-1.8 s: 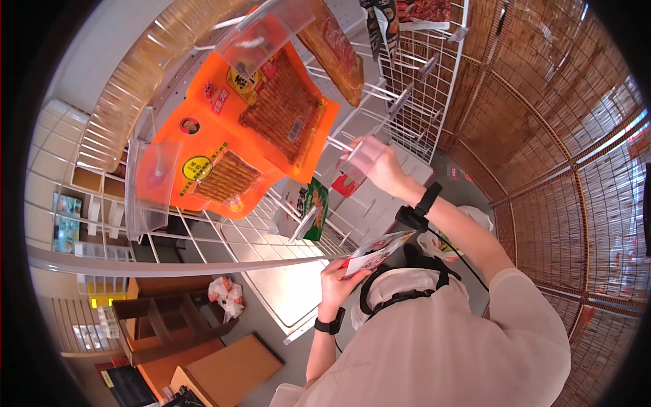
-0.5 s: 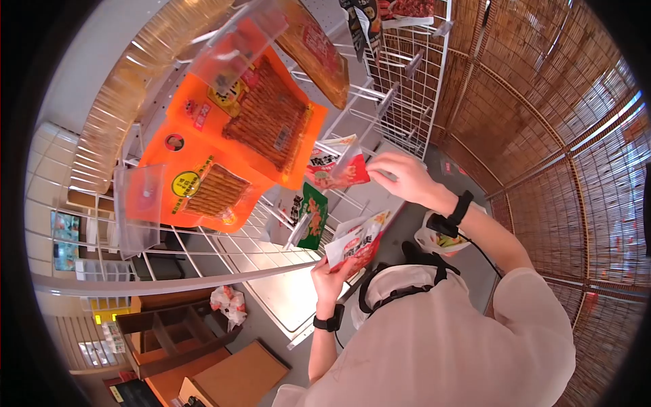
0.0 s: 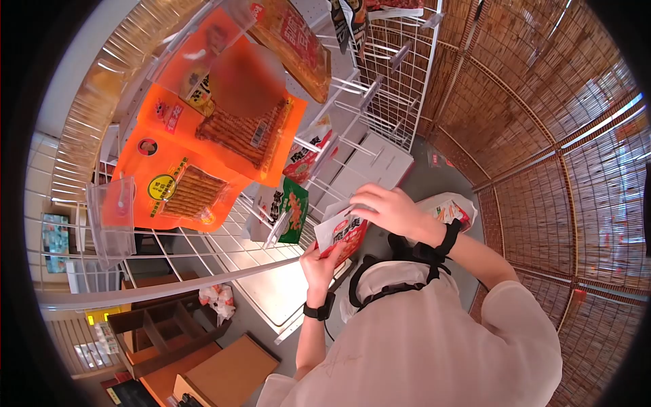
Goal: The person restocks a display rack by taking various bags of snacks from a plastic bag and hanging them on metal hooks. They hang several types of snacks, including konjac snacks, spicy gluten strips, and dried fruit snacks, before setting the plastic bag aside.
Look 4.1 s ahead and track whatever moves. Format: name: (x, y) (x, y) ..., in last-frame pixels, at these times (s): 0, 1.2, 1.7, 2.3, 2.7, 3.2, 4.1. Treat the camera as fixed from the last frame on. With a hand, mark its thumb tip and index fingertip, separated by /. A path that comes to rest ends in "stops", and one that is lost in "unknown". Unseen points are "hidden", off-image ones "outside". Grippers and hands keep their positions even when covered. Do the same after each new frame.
red and white konjac snack packet: (342, 230) (330, 181) (317, 181) (306, 177) (303, 170) (299, 169) (304, 162)
red and white konjac snack packet: (341, 240) (309, 245) (313, 244) (316, 244) (319, 240) (323, 237) (331, 220)
left hand: (342, 245)/(334, 241) (313, 263)/(309, 261) (316, 263)/(312, 260) (317, 264)/(313, 261) (320, 261)/(317, 257) (323, 257)/(319, 254) (336, 244)/(331, 239)
right hand: (356, 215)/(354, 201) (333, 164)/(332, 156) (320, 154)/(315, 146) (313, 155)/(316, 147) (313, 153)/(317, 147) (299, 146)/(300, 131) (334, 194)/(333, 187)

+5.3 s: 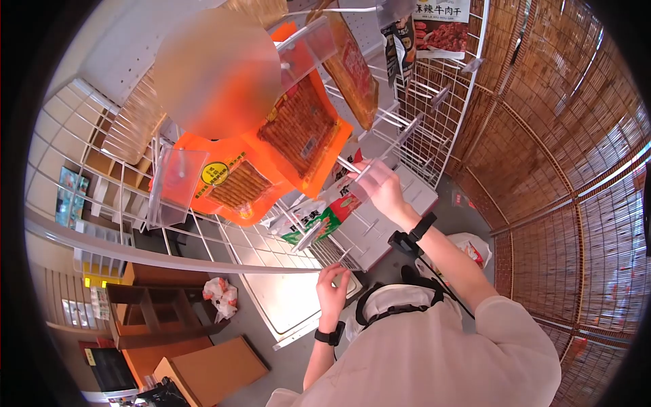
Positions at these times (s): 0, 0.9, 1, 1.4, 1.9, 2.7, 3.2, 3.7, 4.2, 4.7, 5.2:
red and white konjac snack packet: (346, 195) (341, 186) (345, 181) stops
white large gluten strip packet: hidden hidden hidden hidden hidden (457, 251) (457, 251) (458, 249) (458, 260) (442, 269) (422, 271)
white large gluten strip packet: hidden hidden hidden hidden hidden (469, 250) (466, 255) (462, 261) (457, 267) (440, 272) (421, 272)
left hand: (347, 273)/(343, 269) (351, 295)/(349, 291) (351, 295)/(349, 292) (361, 291)/(359, 287) (427, 276)/(424, 269) (452, 266)/(448, 261) (456, 255)/(443, 254) (456, 255)/(450, 257) (456, 260)/(454, 260) (440, 271)/(437, 269) (419, 273)/(416, 271)
right hand: (355, 178)/(356, 170) (349, 187)/(357, 165) (363, 201)/(363, 190) (415, 265)/(418, 261) (469, 279)/(470, 276) (470, 257)/(473, 253) (463, 250)/(467, 250) (458, 249)/(461, 251) (462, 272)/(459, 270) (453, 259)/(452, 264) (432, 253)/(439, 252)

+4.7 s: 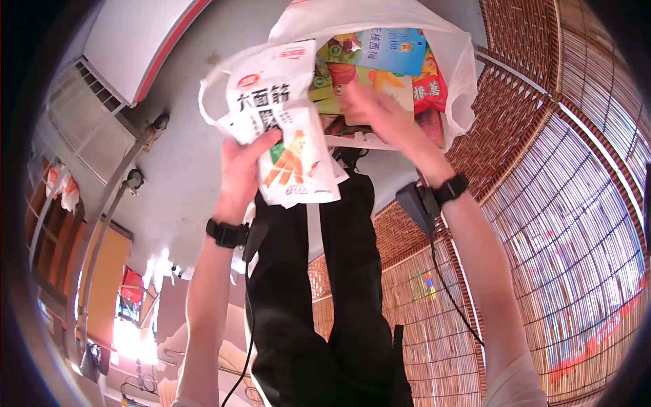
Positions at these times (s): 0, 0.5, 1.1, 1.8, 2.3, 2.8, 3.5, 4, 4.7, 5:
white large gluten strip packet: (279, 130) (200, 137) (201, 155) hidden hidden hidden hidden hidden hidden hidden
white large gluten strip packet: (271, 140) (187, 150) (181, 170) hidden hidden hidden hidden hidden hidden hidden
left hand: (275, 134)/(271, 113) (191, 145)/(191, 129) (200, 175)/(190, 146) unknown
right hand: (341, 94)/(340, 98) (285, 45)/(314, 41) (340, 61)/(347, 56) unknown

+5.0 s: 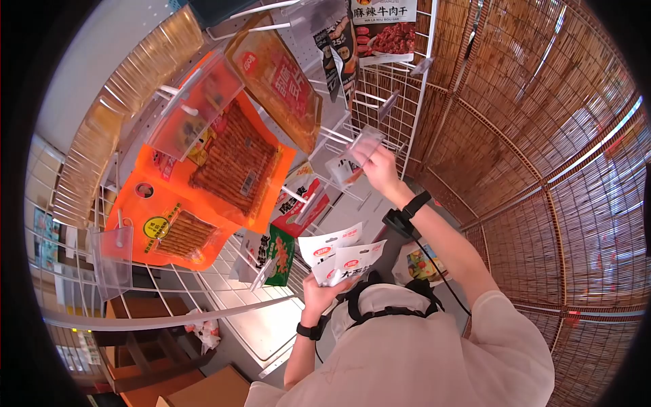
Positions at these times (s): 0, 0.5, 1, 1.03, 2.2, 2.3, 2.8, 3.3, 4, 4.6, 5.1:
white small gluten strip packet: (343, 168) (334, 160) (341, 171) (341, 171) (332, 156) stops
white small gluten strip packet: (330, 245) (329, 246) (332, 244) (332, 244) (312, 218) (316, 216) (340, 225) (345, 229) (351, 175) (346, 164) (340, 169)
white large gluten strip packet: (354, 267) (354, 266) (356, 265) (356, 265) (342, 255) (345, 254) (361, 257) (366, 253) (346, 262) (338, 261) (333, 261)
white large gluten strip packet: (325, 273) (325, 275) (327, 271) (327, 271) (308, 253) (311, 252) (331, 260) (341, 257) (319, 265) (312, 266) (304, 265)
left hand: (351, 280)/(338, 268) (346, 283)/(335, 269) (347, 281)/(339, 266) (348, 280)/(339, 266) (341, 267)/(333, 258) (344, 266)/(335, 257) (351, 273)/(341, 260) (351, 272)/(345, 256) (340, 277)/(328, 265) (331, 277)/(321, 268) (328, 275)/(318, 266)
right hand: (353, 153)/(353, 148) (350, 148)/(347, 141) (339, 142)/(341, 135) (338, 141)/(340, 135) (365, 199)/(361, 194) (360, 220)/(358, 213) (356, 220)/(352, 208) (356, 226)/(355, 216) (358, 161)/(356, 155) (359, 153)/(357, 140) (348, 149)/(347, 143)

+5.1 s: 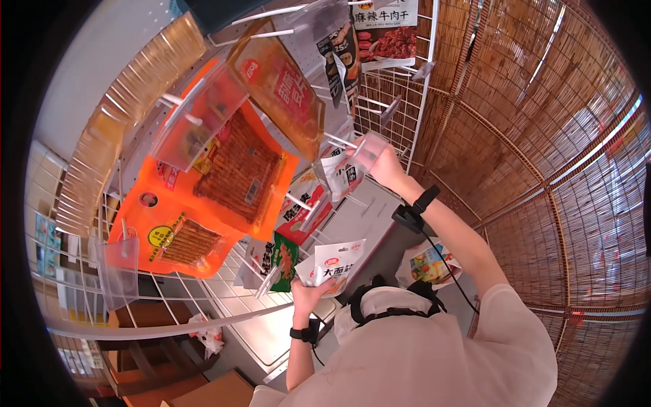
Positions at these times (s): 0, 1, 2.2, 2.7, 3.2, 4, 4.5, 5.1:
white small gluten strip packet: (344, 175) (337, 162) stops
white large gluten strip packet: (338, 267) (342, 266) (430, 258) (448, 219) (383, 153) (372, 133) (365, 127) (351, 125)
white large gluten strip packet: (308, 272) (311, 269) (391, 269) (384, 269) (367, 237) (355, 233) (344, 234) (353, 233)
left hand: (333, 281)/(322, 272) (339, 279)/(329, 274) (416, 275)/(398, 272) (399, 272)/(386, 269) (378, 244)/(367, 240) (364, 239)/(355, 234) (353, 242)/(346, 238) (358, 242)/(350, 239)
right hand: (351, 156)/(351, 149) (358, 174)/(355, 150) (433, 238)/(430, 237) (433, 191)/(431, 187) (375, 149)/(364, 129) (377, 122)/(379, 115) (377, 113)/(379, 108) (363, 114)/(363, 97)

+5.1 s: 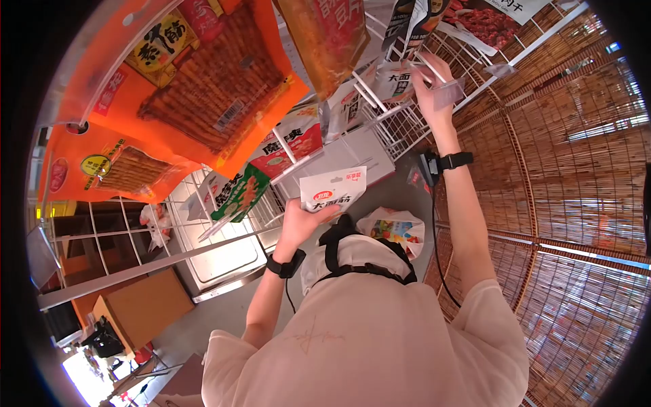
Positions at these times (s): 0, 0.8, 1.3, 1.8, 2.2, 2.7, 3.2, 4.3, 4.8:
white large gluten strip packet: (334, 194) (374, 180) (399, 124) (401, 122) (405, 100) (405, 102) (408, 97) (390, 83) (359, 72)
left hand: (335, 208)/(328, 198) (375, 197)/(371, 186) (345, 185)/(339, 173) (315, 211)/(311, 206) (311, 222)/(308, 221) (310, 225)/(308, 223) (310, 230)/(308, 227) (321, 238)/(318, 234) (348, 248)/(344, 245)
right hand: (410, 72)/(421, 55) (390, 182)/(389, 174) (422, 119)/(424, 109) (420, 111)/(438, 93) (429, 94)/(439, 92) (428, 86)/(431, 83) (428, 85)/(431, 83) (400, 73)/(420, 52) (431, 215)/(431, 211)

